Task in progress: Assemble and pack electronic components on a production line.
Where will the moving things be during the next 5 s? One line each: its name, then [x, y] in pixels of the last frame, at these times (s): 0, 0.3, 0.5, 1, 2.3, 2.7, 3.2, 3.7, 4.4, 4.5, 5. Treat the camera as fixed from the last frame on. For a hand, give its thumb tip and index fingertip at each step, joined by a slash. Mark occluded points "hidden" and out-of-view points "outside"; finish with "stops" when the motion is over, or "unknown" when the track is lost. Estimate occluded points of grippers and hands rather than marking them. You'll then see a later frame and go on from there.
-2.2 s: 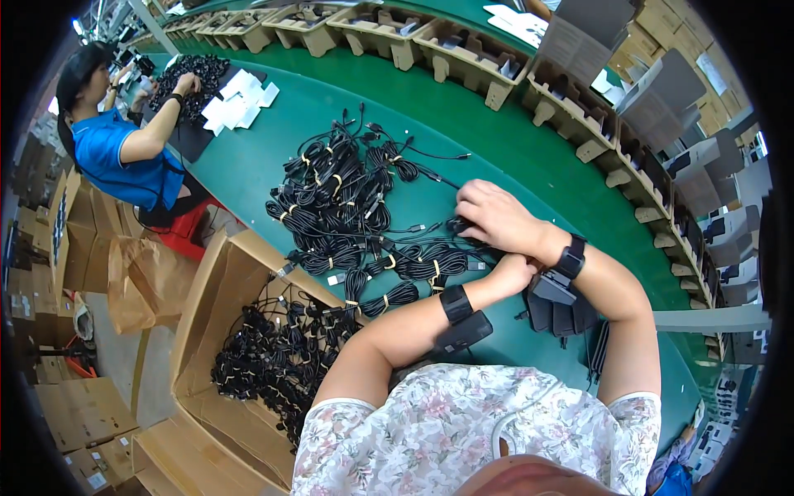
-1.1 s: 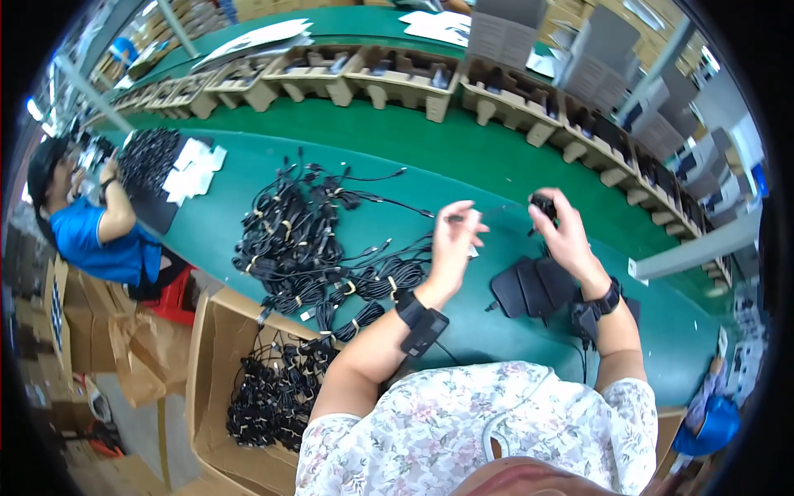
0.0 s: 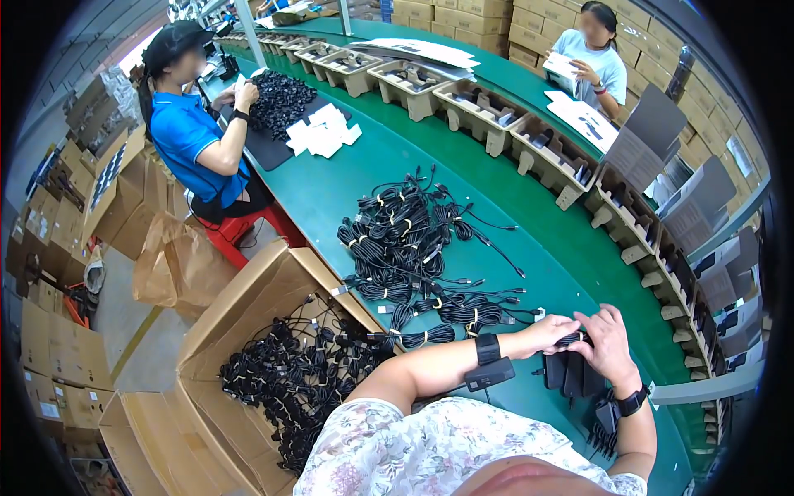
coiled black USB cable: [571, 337] [567, 334] [573, 322] [684, 248] hidden hidden hidden hidden hidden hidden hidden
flat black rectangular pad: [592, 376] [592, 376] [592, 376] [592, 376] [592, 376] [592, 376] [592, 376] [566, 370] [556, 367] [574, 342] [570, 297]
left hand: [577, 323]/[573, 338] [575, 331]/[571, 329] [566, 312]/[565, 308] [558, 310]/[560, 310] [559, 313]/[560, 315] [560, 310]/[561, 313] [558, 306]/[560, 311] [570, 326]/[566, 335] [568, 308]/[558, 330] [568, 310]/[558, 334] [567, 308]/[569, 316]
right hand: [570, 347]/[578, 319] [567, 346]/[571, 324] [586, 323]/[587, 309] [690, 249]/[690, 252] [674, 254]/[675, 246] [678, 265]/[681, 262] [614, 328]/[625, 310] [564, 347]/[580, 336] [559, 361]/[572, 348] [578, 342]/[588, 332] [601, 316]/[603, 305]

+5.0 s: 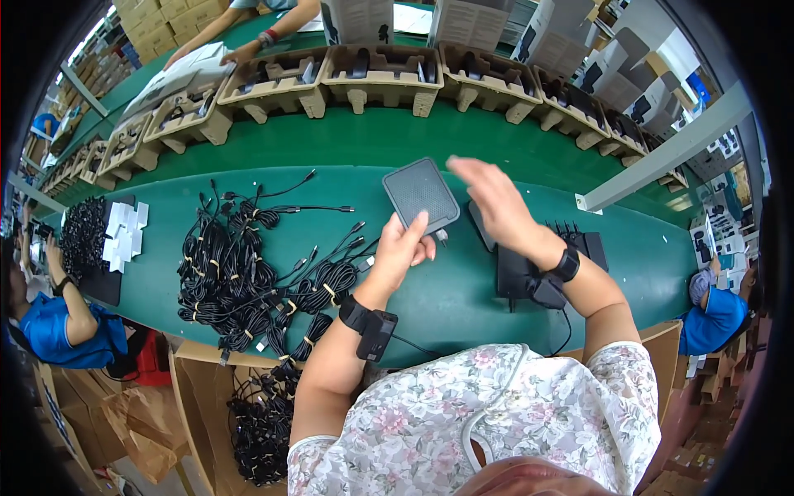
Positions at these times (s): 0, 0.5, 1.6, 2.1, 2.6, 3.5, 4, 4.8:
coiled black USB cable: hidden hidden [266, 215] [346, 203] [407, 187] [469, 144] [513, 75] hidden
coiled black USB cable: hidden hidden hidden hidden [380, 213] [401, 193] [366, 183] [367, 191]
flat black rectangular pad: [421, 196] [521, 64] hidden hidden hidden hidden hidden hidden
left hand: [421, 212]/[434, 214] [439, 239]/[443, 236] [460, 225]/[464, 229] [448, 218]/[451, 215] [402, 195]/[412, 201] [369, 200]/[382, 185] [330, 199]/[344, 184] [336, 199]/[349, 189]
right hand: [467, 193]/[460, 182] [528, 65]/[536, 70] [268, 224]/[268, 205] [344, 209]/[336, 194] [413, 201]/[399, 179] [484, 156]/[477, 130] [518, 84]/[520, 76] [492, 54]/[494, 56]

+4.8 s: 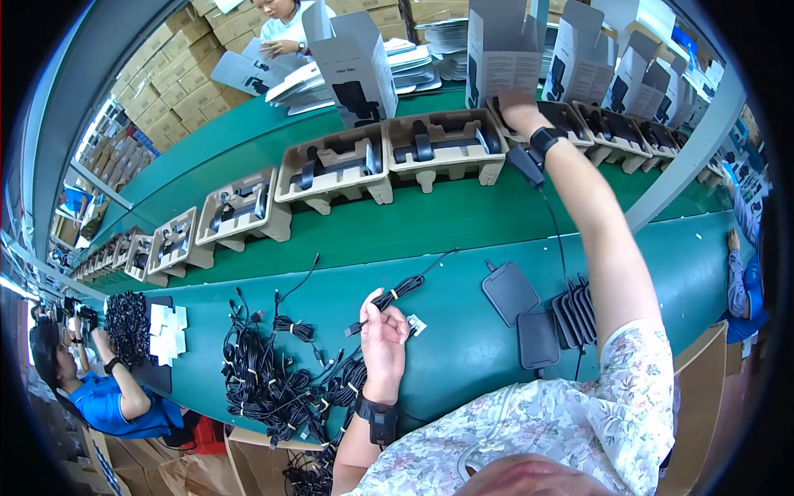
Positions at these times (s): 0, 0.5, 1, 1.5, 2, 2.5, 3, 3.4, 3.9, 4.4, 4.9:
coiled black USB cable: [397, 293] [391, 295] [386, 297] [387, 293] [389, 297] [390, 333] [384, 330] [374, 319] [374, 322] [358, 315] [367, 268]
flat black rectangular pad: [510, 293] [510, 293] [510, 293] [510, 293] [483, 299] [384, 285] [411, 289] [474, 103] [467, 118] [446, 140] [446, 140]
right hand: [503, 100]/[505, 101] [502, 115]/[508, 113] [512, 125]/[512, 117] [521, 131]/[524, 130] [474, 284]/[485, 257] [422, 262]/[435, 261] [428, 261]/[435, 247] [487, 93]/[495, 95] [471, 113]/[486, 106] [361, 327]/[355, 309] [374, 280]/[369, 280]

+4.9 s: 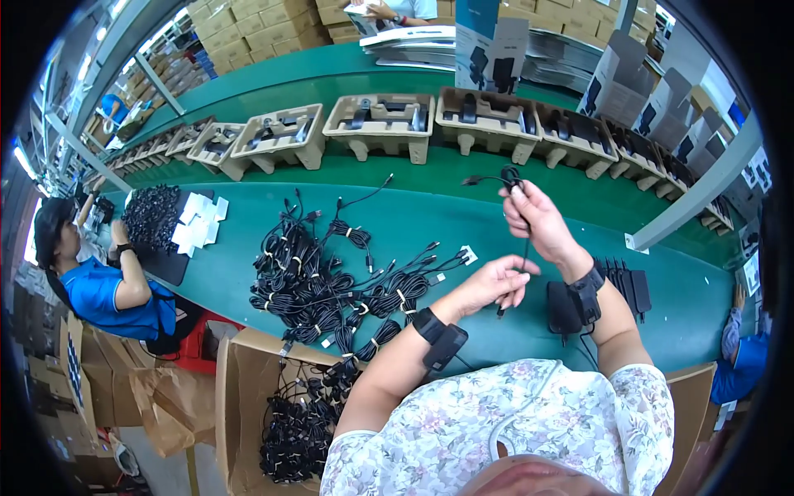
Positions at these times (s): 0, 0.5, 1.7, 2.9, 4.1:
coiled black USB cable: [514, 188] [513, 222] hidden hidden hidden
flat black rectangular pad: [562, 309] [562, 309] [562, 309] [562, 309] [546, 305]
left hand: [522, 269]/[529, 265] [483, 240]/[492, 237] [480, 236]/[487, 233] [481, 242]/[487, 239] [473, 240]/[478, 238]
right hand: [517, 200]/[508, 201] [513, 230]/[513, 213] [564, 110]/[561, 108] [561, 126]/[567, 122] [541, 328]/[560, 285]

